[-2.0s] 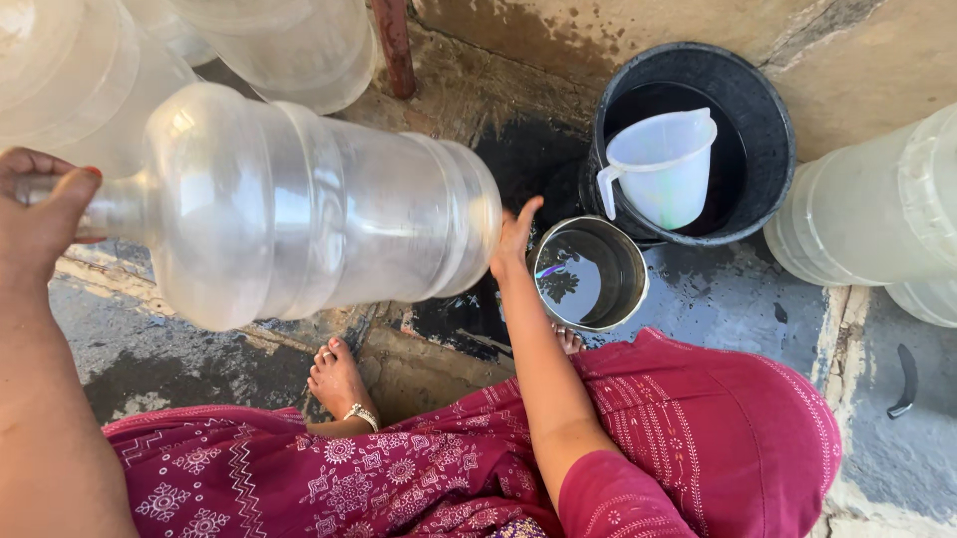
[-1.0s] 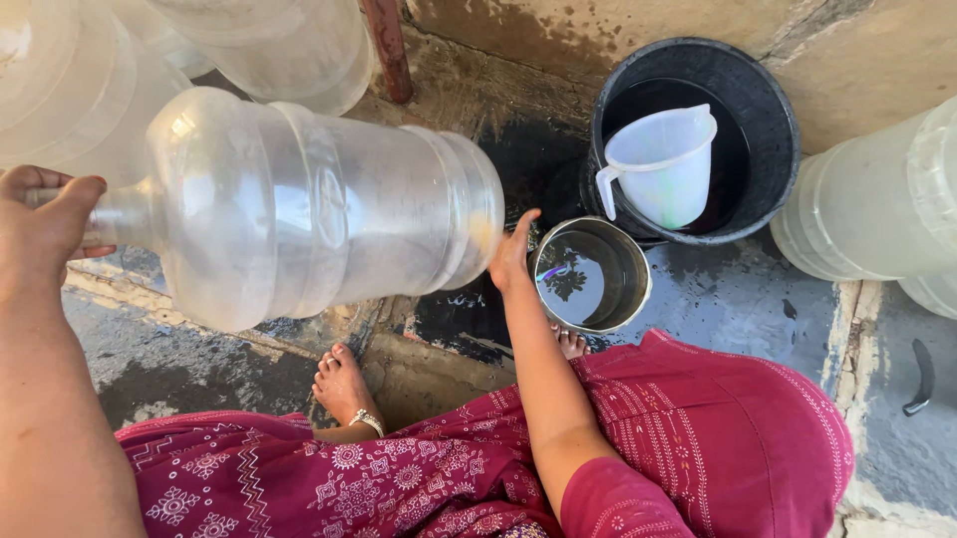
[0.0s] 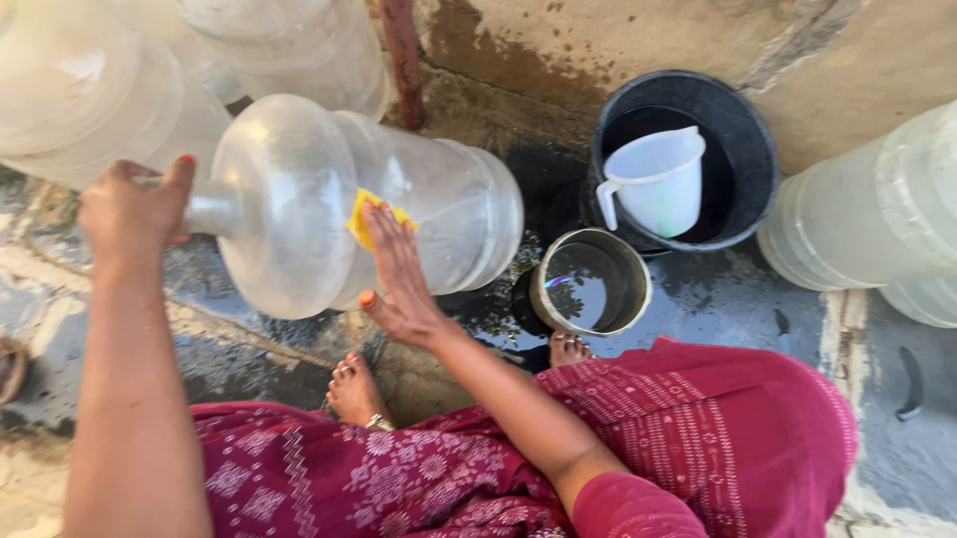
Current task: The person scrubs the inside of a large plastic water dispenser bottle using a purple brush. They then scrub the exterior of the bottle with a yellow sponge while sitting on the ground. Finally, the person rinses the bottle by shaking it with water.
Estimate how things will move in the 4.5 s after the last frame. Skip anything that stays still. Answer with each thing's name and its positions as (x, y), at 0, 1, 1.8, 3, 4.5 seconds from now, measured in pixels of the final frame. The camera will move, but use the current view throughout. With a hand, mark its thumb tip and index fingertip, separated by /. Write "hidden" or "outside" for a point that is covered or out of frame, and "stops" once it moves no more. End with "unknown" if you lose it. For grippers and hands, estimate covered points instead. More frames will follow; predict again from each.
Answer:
yellow sponge: (374, 218) (400, 181) (350, 243) (308, 246) (449, 183)
left hand: (189, 163)/(152, 180) (218, 180)/(189, 180) (234, 178)/(200, 169) (247, 156)/(218, 167) (236, 161)/(193, 153)
right hand: (368, 295)/(388, 219) (377, 236)/(406, 170) (338, 316)/(351, 238) (276, 341)/(284, 245) (435, 238)/(443, 179)

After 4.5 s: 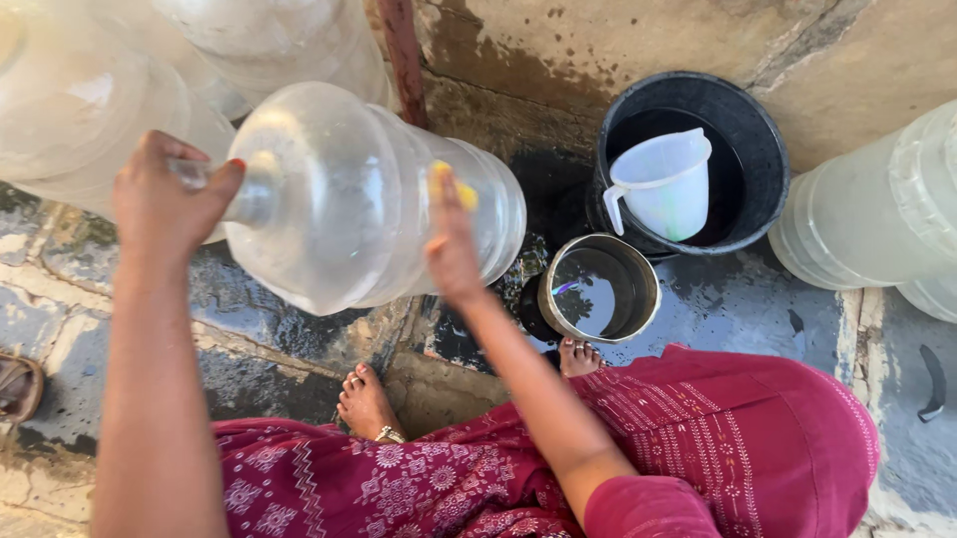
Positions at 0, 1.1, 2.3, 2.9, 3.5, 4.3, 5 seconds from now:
large clear plastic water bottle: (366, 202) (345, 205) (330, 222) (340, 223) (349, 219) (365, 227) (355, 225)
yellow sponge: (453, 187) (519, 199) (500, 217) (519, 216) (505, 197) (424, 167) (350, 187)
left hand: (236, 171)/(192, 164) (194, 187)/(154, 173) (154, 186)/(128, 152) (170, 190)/(138, 202) (204, 202)/(144, 195) (226, 188)/(179, 187) (236, 181)/(195, 180)
right hand: (440, 244)/(446, 182) (533, 197)/(515, 198) (476, 239)/(500, 211) (544, 208)/(516, 206) (485, 214)/(512, 191) (436, 171)/(427, 153) (347, 237)/(355, 171)

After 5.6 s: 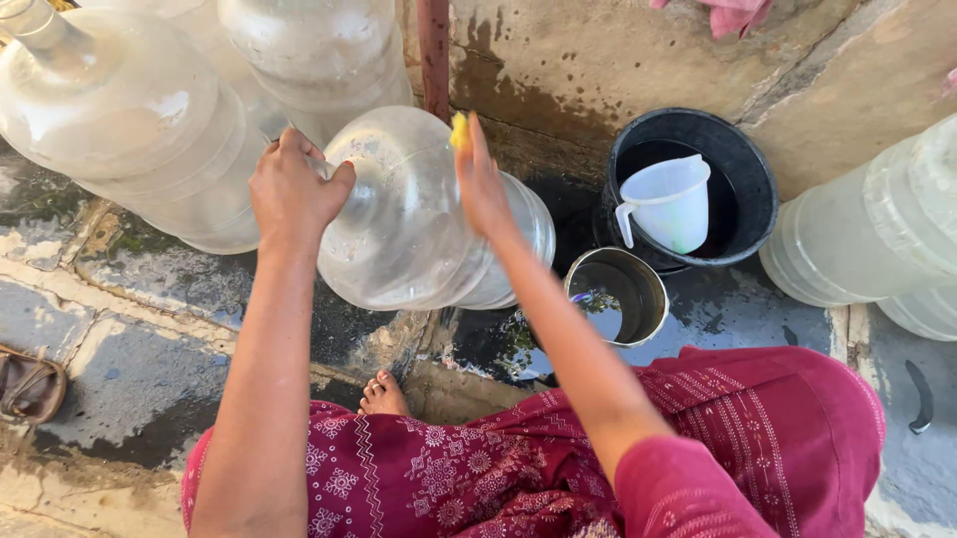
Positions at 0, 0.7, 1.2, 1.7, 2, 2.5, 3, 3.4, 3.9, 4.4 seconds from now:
large clear plastic water bottle: (426, 212) (428, 211) (417, 205) (427, 209) (431, 205) (431, 206) (422, 203) (424, 197) (424, 199) (413, 195)
yellow sponge: (459, 131) (391, 227) (454, 151) (466, 216) (429, 277) (478, 238) (441, 278) (491, 164) (512, 204) (451, 228)
left hand: (345, 171)/(311, 160) (357, 154)/(331, 149) (361, 157)/(335, 151) (362, 160)/(335, 152) (353, 152)/(327, 146) (364, 159)/(338, 150) (335, 152)/(310, 150) (322, 156)/(302, 150) (305, 166)/(287, 159) (289, 165)/(270, 164)
right hand: (457, 152)/(473, 118) (356, 304)/(377, 222) (454, 186)/(456, 141) (442, 266)/(451, 219) (421, 316)/(405, 287) (487, 256)/(469, 247) (417, 317)/(445, 273) (496, 196)/(500, 160) (505, 235)/(521, 198) (440, 289)/(462, 232)

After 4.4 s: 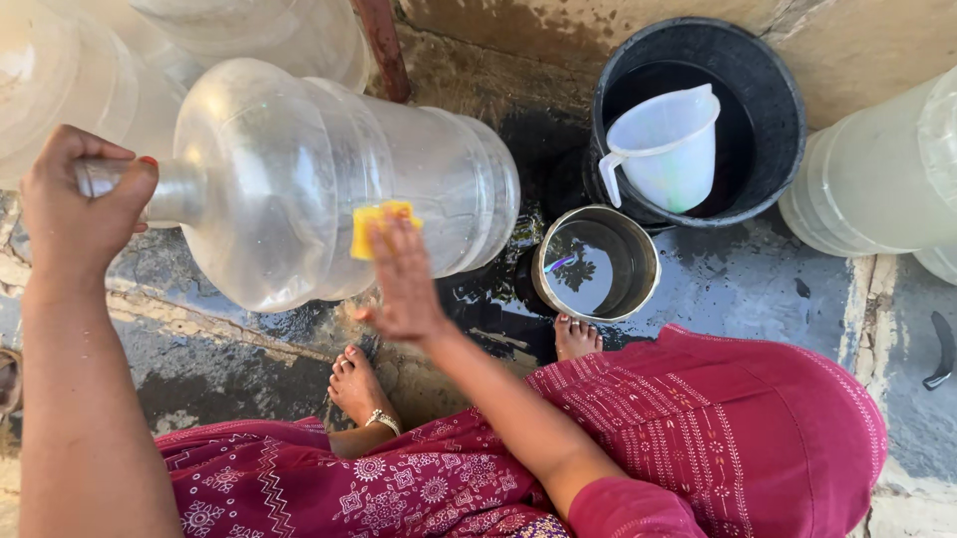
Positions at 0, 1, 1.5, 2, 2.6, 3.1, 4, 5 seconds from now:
large clear plastic water bottle: (332, 187) (307, 205) (311, 215) (304, 204) (309, 201) (309, 201) (332, 214) (297, 227)
yellow sponge: (380, 229) (381, 187) (460, 178) (483, 183) (488, 203) (491, 234) (465, 185) (316, 178)
left hand: (148, 171)/(124, 170) (73, 184)/(48, 193) (80, 197)/(61, 200) (72, 187)/(65, 184) (84, 191)/(78, 186) (82, 167)/(60, 176) (168, 189)/(118, 179) (184, 182)/(138, 174)
right hand: (368, 305)/(394, 231) (378, 256)/(392, 189) (441, 203)/(468, 166) (453, 212)/(488, 167) (470, 222)/(500, 191) (539, 214)/(484, 209) (428, 203)/(454, 165) (313, 223)/(309, 159)

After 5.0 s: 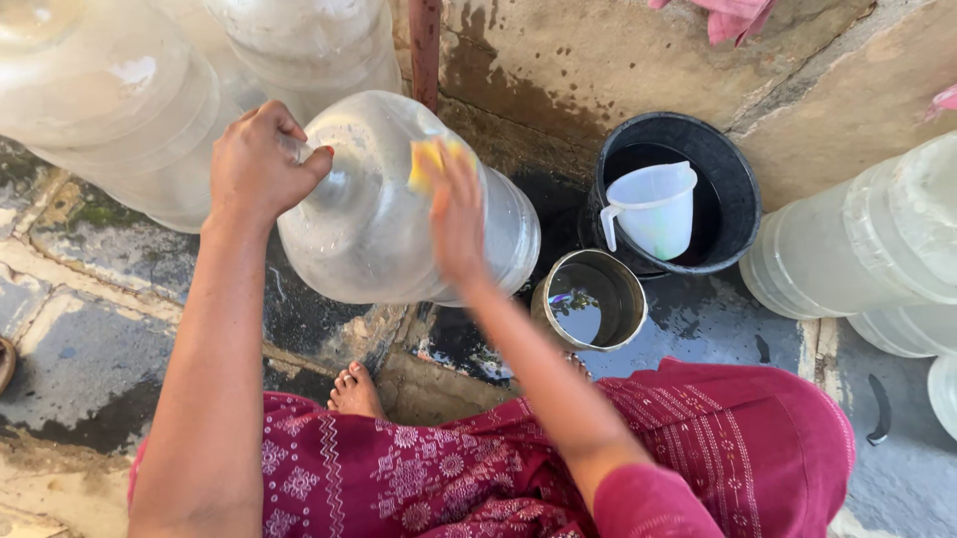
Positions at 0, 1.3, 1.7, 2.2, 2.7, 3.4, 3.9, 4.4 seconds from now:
large clear plastic water bottle: (401, 205) (422, 213) (422, 203) (424, 209) (413, 203) (397, 201) (371, 237) (382, 239)
yellow sponge: (435, 161) (478, 175) (481, 254) (509, 241) (539, 229) (542, 201) (526, 214) (526, 202)
left hand: (325, 156)/(291, 145) (333, 158)/(309, 153) (327, 154)/(305, 152) (325, 156)/(303, 151) (301, 164)/(278, 161) (265, 169)/(244, 171) (212, 185)/(193, 197) (219, 189)/(201, 199)
right hand: (436, 192)/(424, 150) (448, 222)/(481, 164) (438, 312)/(476, 253) (478, 268)/(504, 226) (522, 243)/(542, 226) (554, 209)/(540, 201) (539, 206)/(511, 213) (524, 197)/(513, 202)

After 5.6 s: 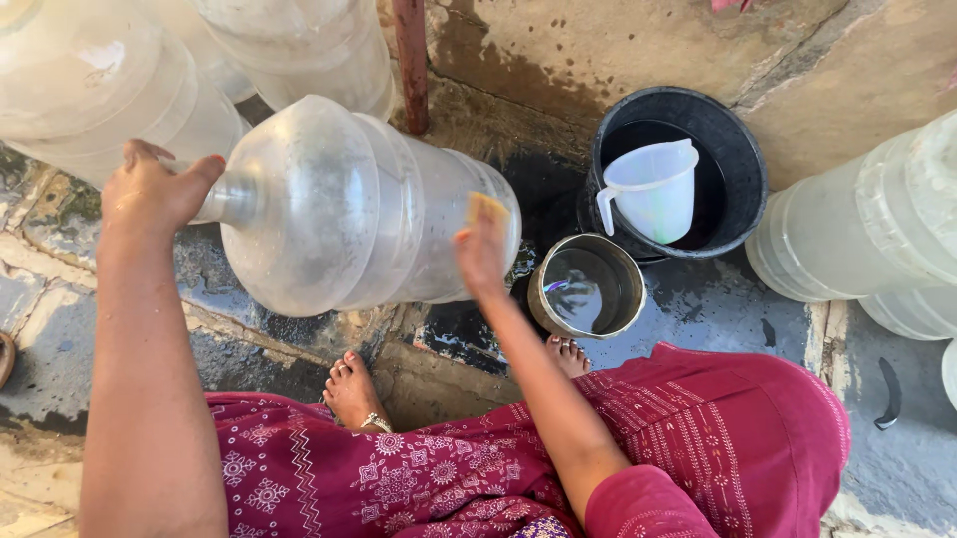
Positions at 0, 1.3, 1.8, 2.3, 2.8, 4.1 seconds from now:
large clear plastic water bottle: (359, 211) (374, 206) (364, 206) (359, 216) (336, 216) (264, 250)
yellow sponge: (486, 212) (442, 163) (362, 233) (321, 186) (484, 217) (398, 283)
left hand: (225, 161)/(159, 154) (265, 177)/(228, 149) (263, 162)/(220, 147) (257, 156)/(229, 155) (189, 180)/(168, 171) (359, 213)/(346, 185)
right hand: (461, 225)/(479, 190) (470, 201)/(449, 153) (327, 312)/(342, 231) (289, 271)/(288, 197) (467, 240)/(496, 205) (370, 330)/(399, 270)

